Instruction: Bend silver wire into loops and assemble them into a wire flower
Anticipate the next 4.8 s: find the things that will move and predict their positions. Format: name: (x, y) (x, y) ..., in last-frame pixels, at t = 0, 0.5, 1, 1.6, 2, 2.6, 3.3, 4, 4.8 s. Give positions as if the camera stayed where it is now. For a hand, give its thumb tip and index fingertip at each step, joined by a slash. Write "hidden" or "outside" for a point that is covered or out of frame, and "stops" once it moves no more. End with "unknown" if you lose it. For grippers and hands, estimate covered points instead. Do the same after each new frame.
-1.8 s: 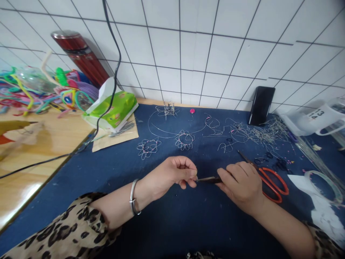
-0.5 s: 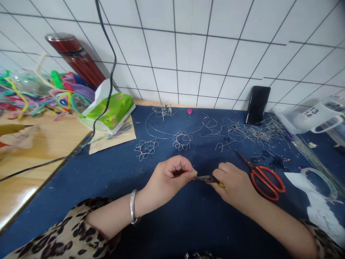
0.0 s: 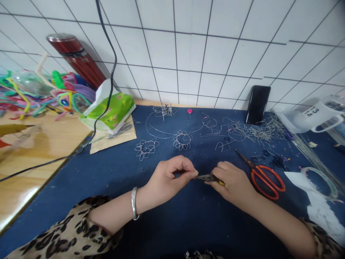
left hand: (195, 173)/(193, 174) (194, 167)/(191, 166) (196, 169)/(193, 169) (197, 170)/(193, 170) (196, 169)/(194, 169) (198, 175)/(193, 173) (194, 173)/(193, 173) (197, 172)/(205, 164) (191, 179)/(205, 163)
right hand: (209, 180)/(215, 181) (213, 178)/(215, 170) (214, 177)/(215, 171) (216, 176)/(215, 172) (215, 177)/(216, 171) (213, 180)/(214, 173) (209, 181)/(216, 184) (211, 175)/(218, 177) (211, 177)/(218, 180)

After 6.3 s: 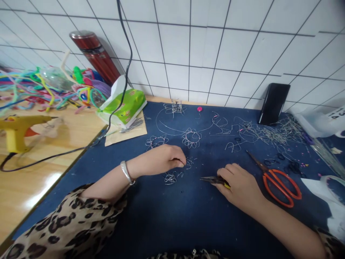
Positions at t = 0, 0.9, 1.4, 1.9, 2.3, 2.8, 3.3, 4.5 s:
short silver wire piece: hidden hidden hidden (182, 173) (196, 177) (200, 178) hidden hidden
left hand: (182, 163)/(187, 168) (173, 171)/(176, 173) (175, 173)/(175, 178) (180, 169)/(186, 176) (195, 175)/(197, 179) (198, 173)/(197, 180) (177, 165)/(178, 165) (182, 175)/(191, 182)

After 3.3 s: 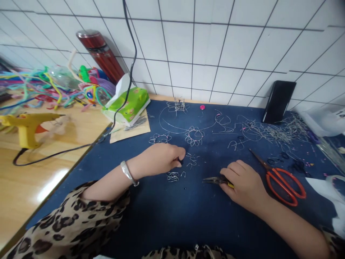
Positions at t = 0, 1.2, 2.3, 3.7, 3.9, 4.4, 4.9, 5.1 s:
left hand: (180, 162)/(181, 162) (185, 172)/(194, 178) (208, 173)/(204, 176) (208, 174)/(207, 175) (208, 175)/(207, 176) (207, 173)/(206, 174) (205, 175)/(211, 174) (205, 180)/(212, 177)
right hand: (222, 178)/(222, 176) (222, 181)/(222, 178) (225, 178)/(227, 170) (227, 176)/(228, 175) (226, 176)/(227, 175) (226, 176)/(229, 176) (222, 181)/(227, 184) (220, 184)/(226, 186)

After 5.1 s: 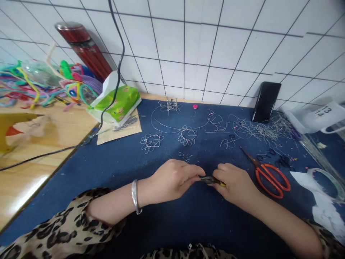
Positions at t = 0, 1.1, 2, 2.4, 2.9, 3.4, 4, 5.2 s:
short silver wire piece: (201, 178) (195, 178) (196, 180) (193, 177) (187, 173) (182, 170) (182, 170) hidden
left hand: (197, 178)/(204, 175) (198, 170)/(199, 172) (200, 172)/(200, 174) (197, 168)/(199, 170) (196, 176)/(204, 175) (185, 158)/(187, 161) (167, 174)/(167, 176) (195, 170)/(195, 175)
right hand: (212, 181)/(218, 183) (215, 177)/(216, 171) (214, 178)/(216, 173) (216, 177)/(217, 177) (211, 180)/(217, 182) (209, 179)/(216, 179) (210, 180)/(215, 179) (216, 174)/(217, 170)

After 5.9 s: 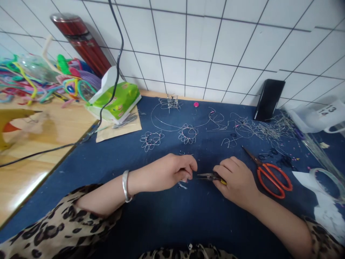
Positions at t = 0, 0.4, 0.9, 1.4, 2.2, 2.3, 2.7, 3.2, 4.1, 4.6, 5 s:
short silver wire piece: (183, 186) (183, 186) (183, 186) (188, 182) (197, 177) (197, 178) (197, 182) (195, 183) (196, 183) (197, 182) (199, 180)
left hand: (189, 175)/(196, 176) (181, 181)/(187, 182) (186, 172)/(192, 168) (190, 183)/(187, 187) (194, 175)/(195, 177) (195, 175)/(195, 179) (194, 177)/(196, 181) (192, 179)/(194, 184) (197, 177)/(198, 179) (198, 176)/(198, 177) (196, 175)/(202, 176)
right hand: (215, 175)/(216, 173) (214, 176)/(215, 174) (216, 173)/(217, 171) (215, 175)/(216, 173) (219, 174)/(219, 169) (219, 175)/(219, 170) (217, 175)/(218, 173) (218, 175)/(218, 171) (216, 177)/(218, 173) (217, 175)/(219, 174) (218, 179)/(218, 180)

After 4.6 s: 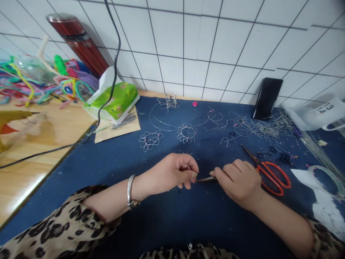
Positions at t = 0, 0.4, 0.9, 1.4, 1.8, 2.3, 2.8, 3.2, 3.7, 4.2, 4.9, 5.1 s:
left hand: (197, 175)/(197, 175) (195, 174)/(201, 175) (196, 182)/(204, 181) (196, 167)/(197, 168) (197, 169)/(197, 169) (198, 170)/(199, 171) (196, 171)/(200, 171) (193, 175)/(203, 174) (195, 178)/(204, 179) (176, 166)/(183, 172) (175, 171)/(174, 175) (173, 175)/(172, 178)
right hand: (216, 174)/(218, 172) (217, 178)/(218, 179) (216, 180)/(217, 180) (216, 173)/(216, 168) (215, 175)/(215, 168) (216, 176)/(215, 169) (216, 177)/(219, 178) (216, 179)/(218, 180) (215, 179)/(218, 180) (212, 178)/(215, 177) stops

